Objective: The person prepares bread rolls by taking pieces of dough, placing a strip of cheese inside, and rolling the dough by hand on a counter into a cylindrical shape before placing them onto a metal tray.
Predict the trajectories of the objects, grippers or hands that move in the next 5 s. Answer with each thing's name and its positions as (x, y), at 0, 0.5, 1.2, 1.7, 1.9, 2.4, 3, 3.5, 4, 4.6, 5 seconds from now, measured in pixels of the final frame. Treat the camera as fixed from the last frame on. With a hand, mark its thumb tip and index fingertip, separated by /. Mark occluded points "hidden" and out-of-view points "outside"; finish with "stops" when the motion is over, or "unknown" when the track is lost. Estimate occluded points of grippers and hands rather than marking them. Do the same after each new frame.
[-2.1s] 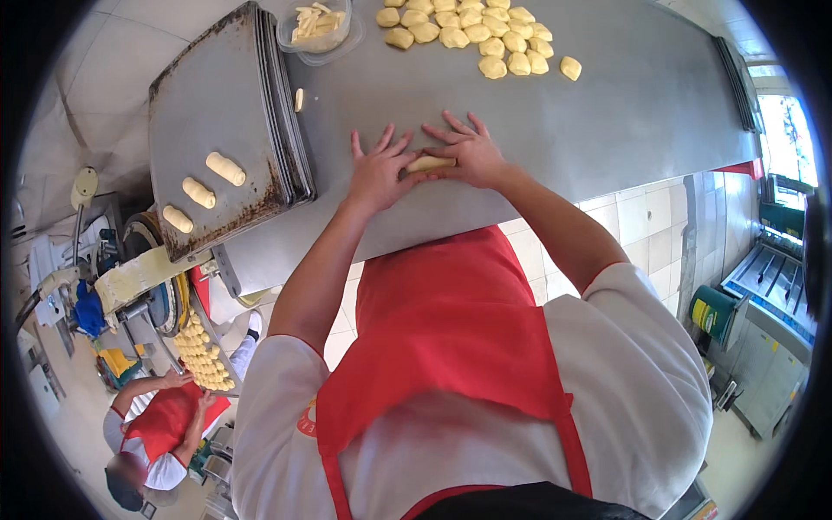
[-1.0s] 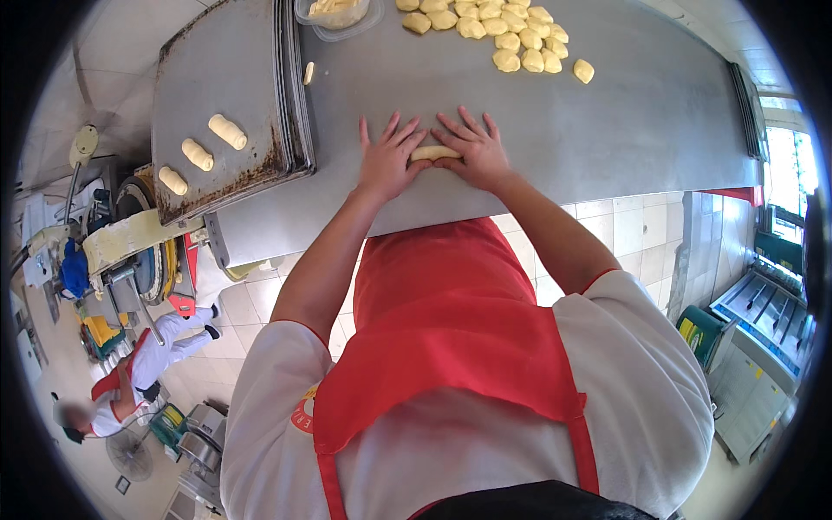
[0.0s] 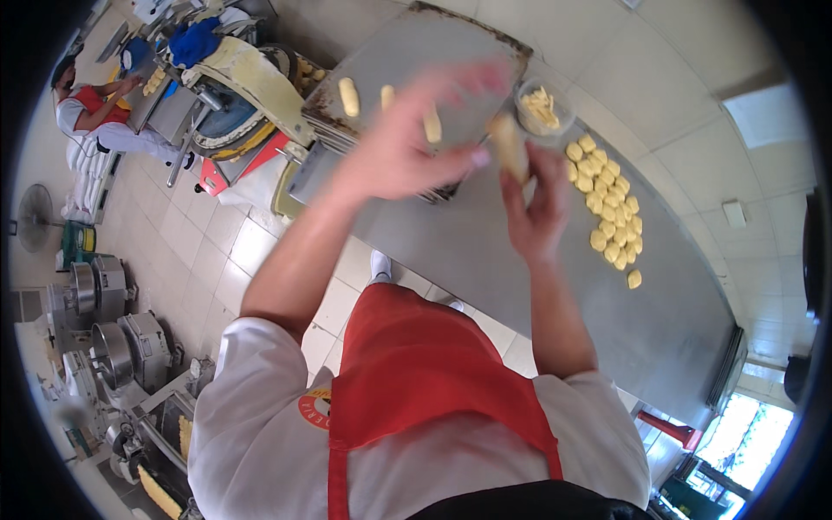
yellow dough piece: (508, 146) (390, 51) (380, 56) (392, 49) stops
yellow dough piece: (569, 170) (569, 170) (569, 170) (574, 154) (564, 207) (667, 223) (526, 246) (524, 250) stops
left hand: (474, 164)/(494, 88) (251, 165)/(258, 134) (380, 53)/(379, 40) (573, 146)/(572, 139) (558, 173)/(550, 193) (483, 196)/(493, 216) (496, 282)/(514, 264) (544, 143)/(536, 136) (521, 108)/(505, 90) (526, 178)/(526, 169) (520, 240)/(528, 229)
right hand: (502, 177)/(521, 146) (389, 73)/(400, 50) (568, 212)/(574, 201) (572, 163)/(571, 153) (570, 207)/(569, 199) (660, 237)/(671, 234) (513, 295)/(524, 264) (557, 296)/(559, 275) (593, 270)/(595, 257) (550, 213)/(551, 206) (530, 245)/(534, 231)

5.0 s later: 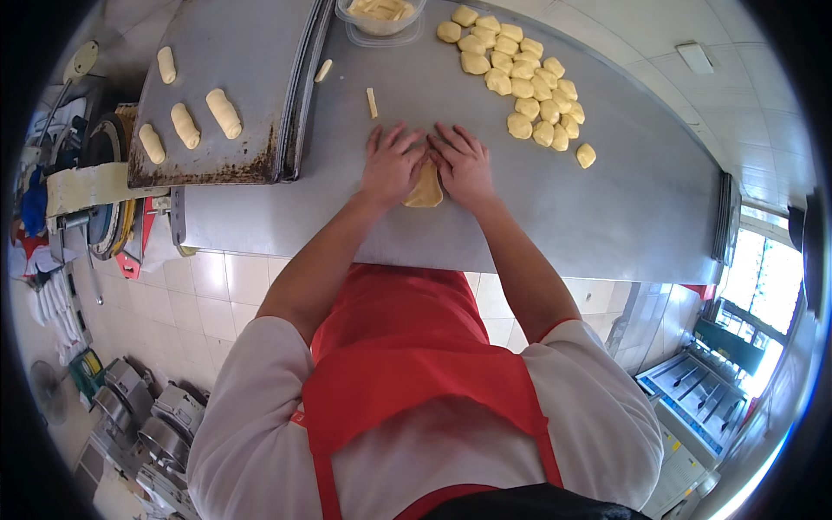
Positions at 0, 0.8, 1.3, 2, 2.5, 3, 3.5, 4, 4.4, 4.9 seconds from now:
yellow dough piece: (424, 185) (430, 192) (418, 187) (423, 195) (421, 188) (422, 204) (419, 201) (418, 210) (364, 175) (216, 42)
left hand: (418, 165)/(422, 148) (416, 185)/(424, 164) (411, 189)/(419, 164) (408, 197)/(415, 172) (411, 195)/(417, 165) (411, 206)/(417, 176) (412, 209)/(411, 177) (399, 218)/(386, 190) (336, 184)/(307, 118) (85, 280)/(70, 240)
right hand: (433, 164)/(431, 147) (432, 189)/(432, 168) (427, 196)/(428, 173) (425, 201)/(425, 176) (420, 201)/(424, 170) (422, 209)/(426, 178) (422, 214)/(425, 184) (439, 216)/(447, 205) (390, 190)/(384, 164) (233, 51)/(256, 18)

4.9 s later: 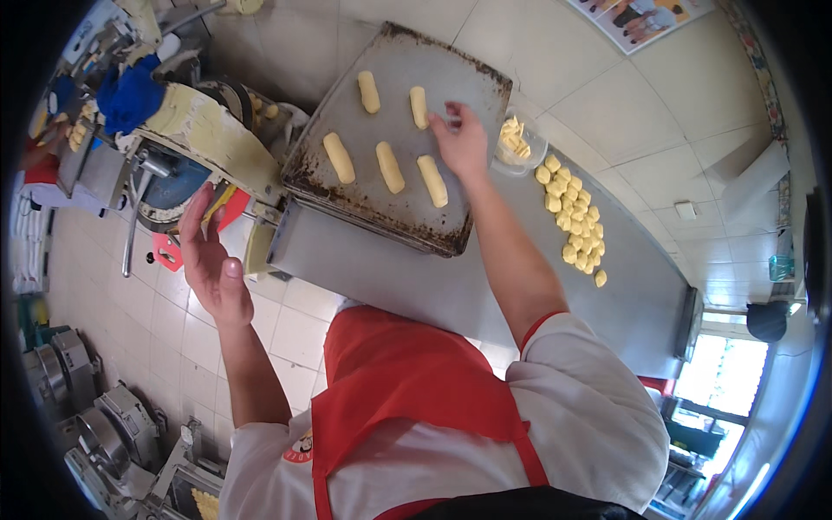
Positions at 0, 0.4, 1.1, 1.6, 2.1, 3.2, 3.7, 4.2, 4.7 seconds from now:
yellow dough piece: (569, 253) (569, 253) (569, 253) (575, 255) (560, 285) (516, 289) (515, 291) (506, 292) (505, 295)
cheese strip: (496, 215) (496, 215) (496, 215) (496, 215) (496, 215) (496, 215) (516, 259) hidden hidden
left hand: (240, 257)/(205, 190) (299, 213)/(296, 163) (465, 303)/(480, 263) (564, 245)/(562, 248) (542, 259)/(540, 275) (501, 290)/(495, 270) (504, 262)/(504, 244) (501, 284)/(508, 266) (498, 291)/(502, 276)
right hand: (422, 123)/(444, 104) (416, 111)/(431, 92) (535, 262)/(543, 246) (575, 267)/(578, 254) (588, 261)/(580, 262) (510, 324)/(514, 300) (535, 294)/(535, 280) (508, 288)/(508, 274) (505, 298)/(508, 283)

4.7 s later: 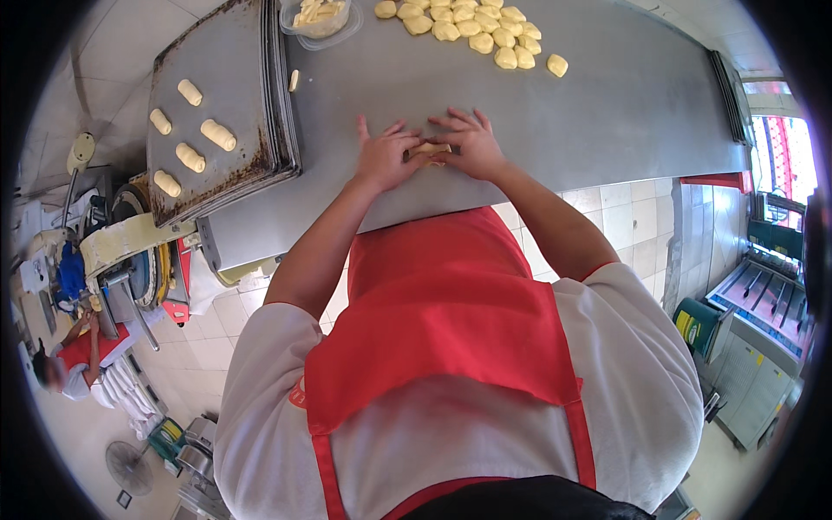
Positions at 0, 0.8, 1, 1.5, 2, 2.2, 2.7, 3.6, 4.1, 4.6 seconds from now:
yellow dough piece: (430, 152) (429, 150) (435, 150) (430, 159) (431, 158) (439, 168) (430, 169) (224, 74) stops
yellow dough piece: (385, 9) (385, 9) (385, 9) (385, 9) (385, 9) (385, 9) (385, 9) (385, 9) (385, 9) (399, 54)
left hand: (422, 152)/(420, 132) (420, 161)/(421, 137) (422, 160)/(421, 134) (422, 168)/(420, 143) (426, 169)/(421, 143) (431, 178)/(425, 150) (416, 188)/(404, 166) (144, 256)/(119, 215) (217, 246)/(225, 172) (340, 115)/(332, 85)
right hand: (438, 154)/(431, 136) (438, 158)/(433, 139) (437, 160)/(433, 140) (439, 174)/(433, 148) (434, 171)/(430, 142) (442, 176)/(438, 144) (451, 173)/(457, 157) (233, 78)/(228, 44) (283, 58)/(290, 28) (387, 14)/(379, 9)

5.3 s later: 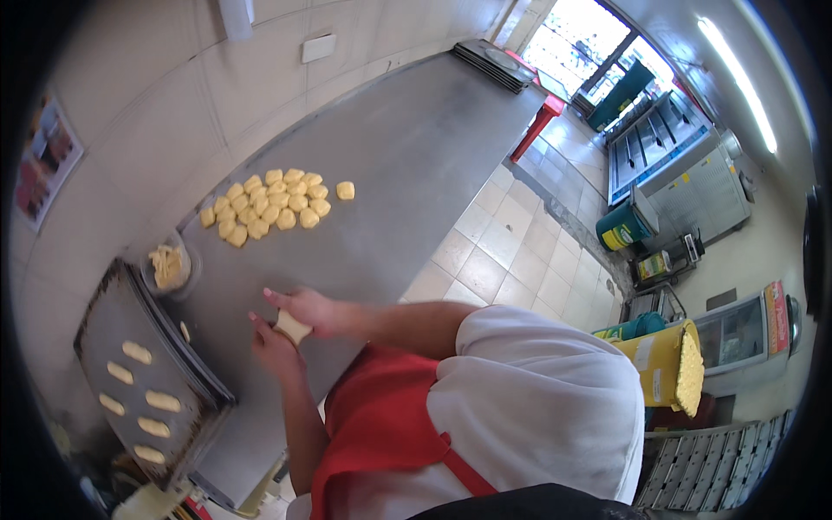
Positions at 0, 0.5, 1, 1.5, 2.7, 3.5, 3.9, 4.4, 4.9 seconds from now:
yellow dough piece: (293, 326) (282, 325) (288, 329) (291, 335) (291, 335) (303, 335) (300, 334) (305, 338) (299, 336)
left hand: (247, 316)/(269, 315) (296, 369)/(284, 359) (335, 365)/(308, 345) (192, 328)/(178, 326) (202, 272)/(197, 268) (297, 340)/(288, 331) (297, 340)/(283, 322) (305, 352)/(291, 333) (299, 344)/(281, 327)
right hand: (260, 295)/(267, 305) (335, 357)/(326, 355) (346, 344)/(313, 327) (336, 303)/(316, 294) (280, 257)/(268, 251) (306, 324)/(291, 319) (303, 327)/(289, 320) (313, 336)/(301, 330) (306, 337)/(290, 325)

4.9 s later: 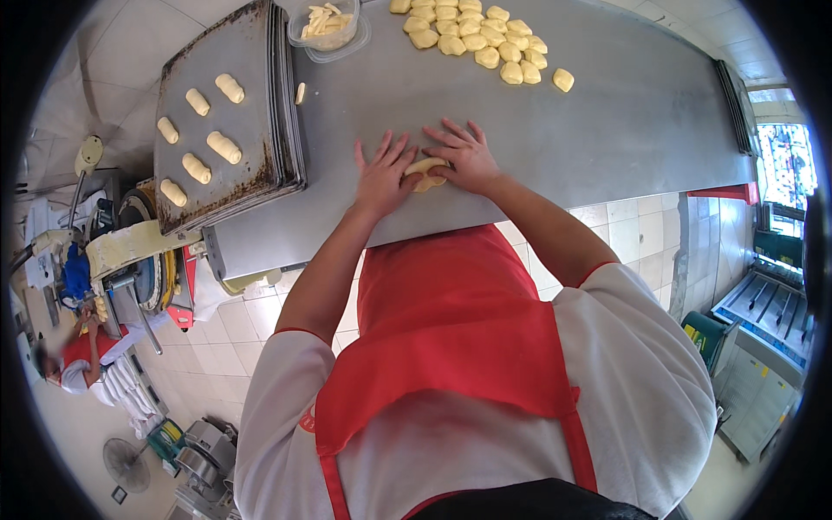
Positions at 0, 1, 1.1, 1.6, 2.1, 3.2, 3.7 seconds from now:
yellow dough piece: (426, 170) (427, 174) (433, 181) (434, 179) (436, 190) (145, 41) (187, 73)
left hand: (419, 178)/(415, 150) (423, 183)/(418, 153) (425, 196)/(421, 167) (427, 193)/(424, 164) (420, 211)/(403, 184) (104, 239)/(72, 233) (158, 218)/(150, 191)
right hand: (432, 177)/(425, 155) (435, 187)/(427, 158) (443, 197)/(432, 169) (436, 192)/(426, 159) (447, 204)/(447, 166) (155, 70)/(156, 42) (190, 79)/(200, 47)

